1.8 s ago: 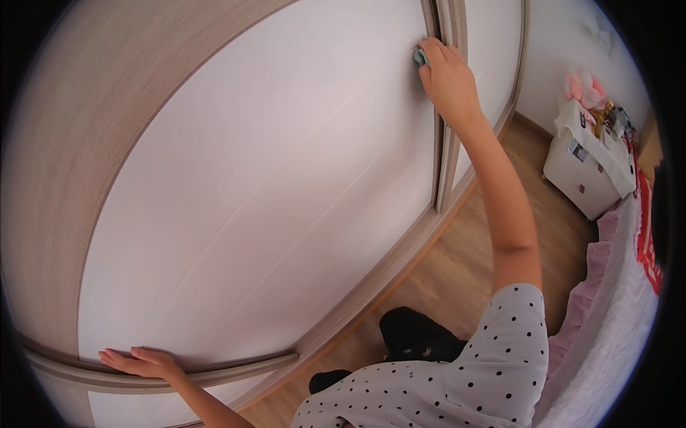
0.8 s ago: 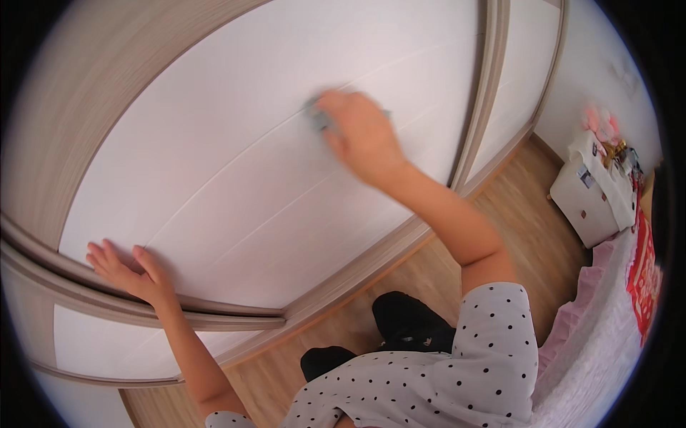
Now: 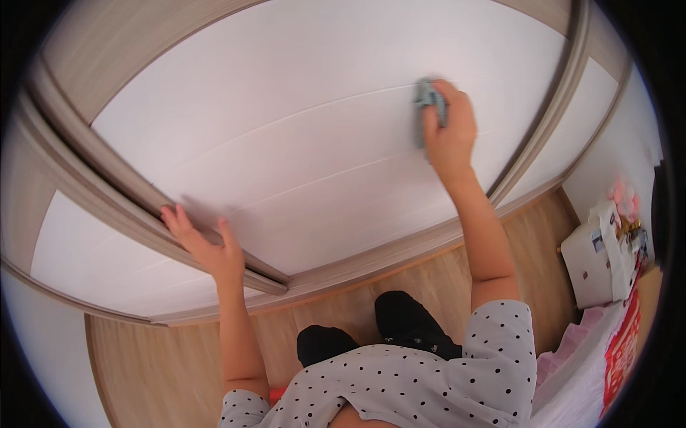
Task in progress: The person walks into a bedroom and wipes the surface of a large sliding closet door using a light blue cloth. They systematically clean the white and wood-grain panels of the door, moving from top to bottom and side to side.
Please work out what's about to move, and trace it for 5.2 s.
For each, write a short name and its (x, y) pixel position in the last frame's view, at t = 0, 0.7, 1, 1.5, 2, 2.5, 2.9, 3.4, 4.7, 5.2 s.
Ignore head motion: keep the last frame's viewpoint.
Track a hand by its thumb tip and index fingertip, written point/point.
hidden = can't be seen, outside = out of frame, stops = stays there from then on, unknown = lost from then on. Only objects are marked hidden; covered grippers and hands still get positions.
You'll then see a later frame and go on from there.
light blue cloth: (429, 103) (364, 116) (250, 149) (225, 168) (315, 205) (290, 263) (287, 264) (208, 169) stops
white and wood-grain sliding closet door: (322, 123) (319, 130) (341, 123) (327, 112) (294, 130) (294, 130) (294, 130) (316, 109) (297, 112) (305, 113)
left hand: (218, 220)/(182, 201) (222, 225)/(182, 214) (233, 217)/(205, 201) (231, 218)/(206, 202) (228, 235)/(206, 222) (251, 256)/(247, 245) (258, 256)/(252, 242) (222, 200)/(194, 190) (223, 200)/(198, 191) (224, 199)/(200, 190)
right hand: (429, 103)/(436, 84) (355, 121)/(356, 100) (260, 153)/(245, 140) (213, 183)/(192, 172) (304, 166)/(290, 148) (281, 216)/(268, 215) (266, 248)/(264, 229) (220, 168)/(196, 163) (220, 169)/(202, 165) (213, 165)/(205, 156)

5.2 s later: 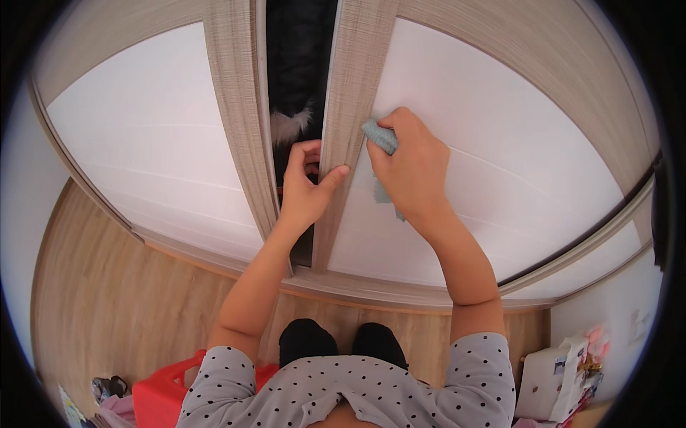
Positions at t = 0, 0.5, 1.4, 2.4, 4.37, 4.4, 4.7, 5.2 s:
light blue cloth: (382, 141) (479, 221) (467, 73) (408, 157) (576, 231) (571, 225) (512, 208) (573, 207)
white and wood-grain sliding closet door: (488, 160) (479, 162) (487, 173) (484, 164) (486, 162) (488, 163) (531, 183) (523, 181)
left hand: (345, 168)/(323, 145) (338, 173)/(314, 152) (307, 165)/(300, 146) (322, 137)/(337, 138) (260, 134)/(257, 135) (261, 135)/(256, 135) (394, 156)/(380, 117) (449, 159)/(460, 133)
right hand: (381, 138)/(388, 127) (495, 182)/(497, 183) (467, 82)/(478, 61) (371, 160)/(367, 153) (568, 226)/(575, 225) (566, 224)/(572, 223) (501, 207)/(504, 202) (565, 212)/(573, 202)

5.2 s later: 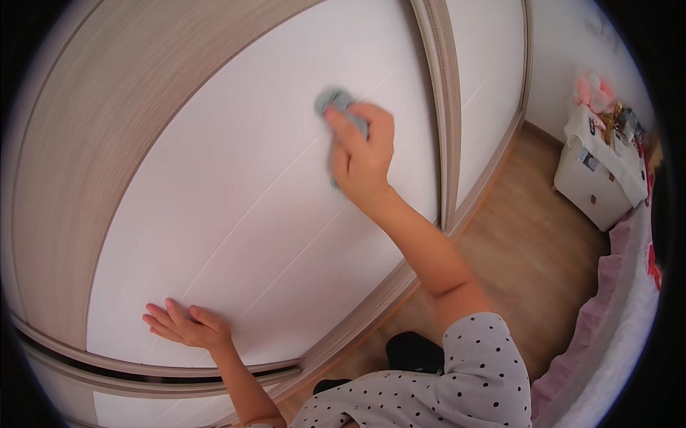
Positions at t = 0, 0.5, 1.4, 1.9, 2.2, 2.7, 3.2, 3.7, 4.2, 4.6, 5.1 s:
light blue cloth: (341, 111) (347, 81) (409, 140) (417, 162) (414, 142) (419, 144) (420, 133) (396, 184) (400, 193) (302, 253) (358, 240)
white and wood-grain sliding closet door: (268, 187) (263, 190) (259, 187) (257, 181) (257, 181) (257, 181) (257, 181) (257, 181) (257, 181) (232, 237) (228, 252)
left hand: (188, 307)/(163, 296) (184, 311)/(159, 301) (164, 335)/(144, 326) stops
right hand: (344, 128)/(327, 113) (333, 99)/(335, 81) (396, 155)/(404, 135) (411, 172)/(414, 158) (413, 149)/(416, 134) (416, 148)/(414, 138) (417, 140)/(415, 134) (392, 168)/(390, 163) (394, 162)/(397, 156) (306, 261)/(298, 260) (349, 206)/(346, 200)

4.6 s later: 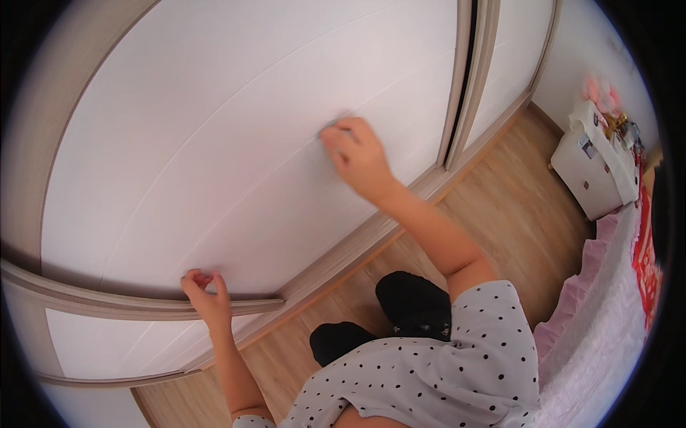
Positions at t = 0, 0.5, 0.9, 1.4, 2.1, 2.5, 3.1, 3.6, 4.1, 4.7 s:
light blue cloth: (332, 131) (391, 129) (333, 144) (291, 177) (288, 271) (315, 183) (317, 161) (242, 219) (227, 233) (225, 235)
white and wood-grain sliding closet door: (247, 118) (242, 126) (259, 119) (265, 120) (263, 132) (263, 132) (261, 136) (271, 129) (273, 113) (279, 117)
left hand: (216, 274)/(200, 268) (211, 277)/(196, 266) (196, 274)/(176, 269) (213, 257)/(194, 247) (260, 263)/(254, 251) (191, 262)/(171, 261) (197, 250)/(186, 239) (201, 245)/(187, 236) (205, 240)/(194, 229) (207, 238)/(198, 230)
right hand: (333, 142)/(327, 136) (388, 93)/(387, 86) (326, 141)/(323, 137) (287, 176)/(283, 172) (265, 251)/(260, 234) (315, 177)/(299, 167) (320, 165)/(301, 155) (253, 216)/(233, 218) (234, 227)/(219, 228) (227, 230)/(218, 231)

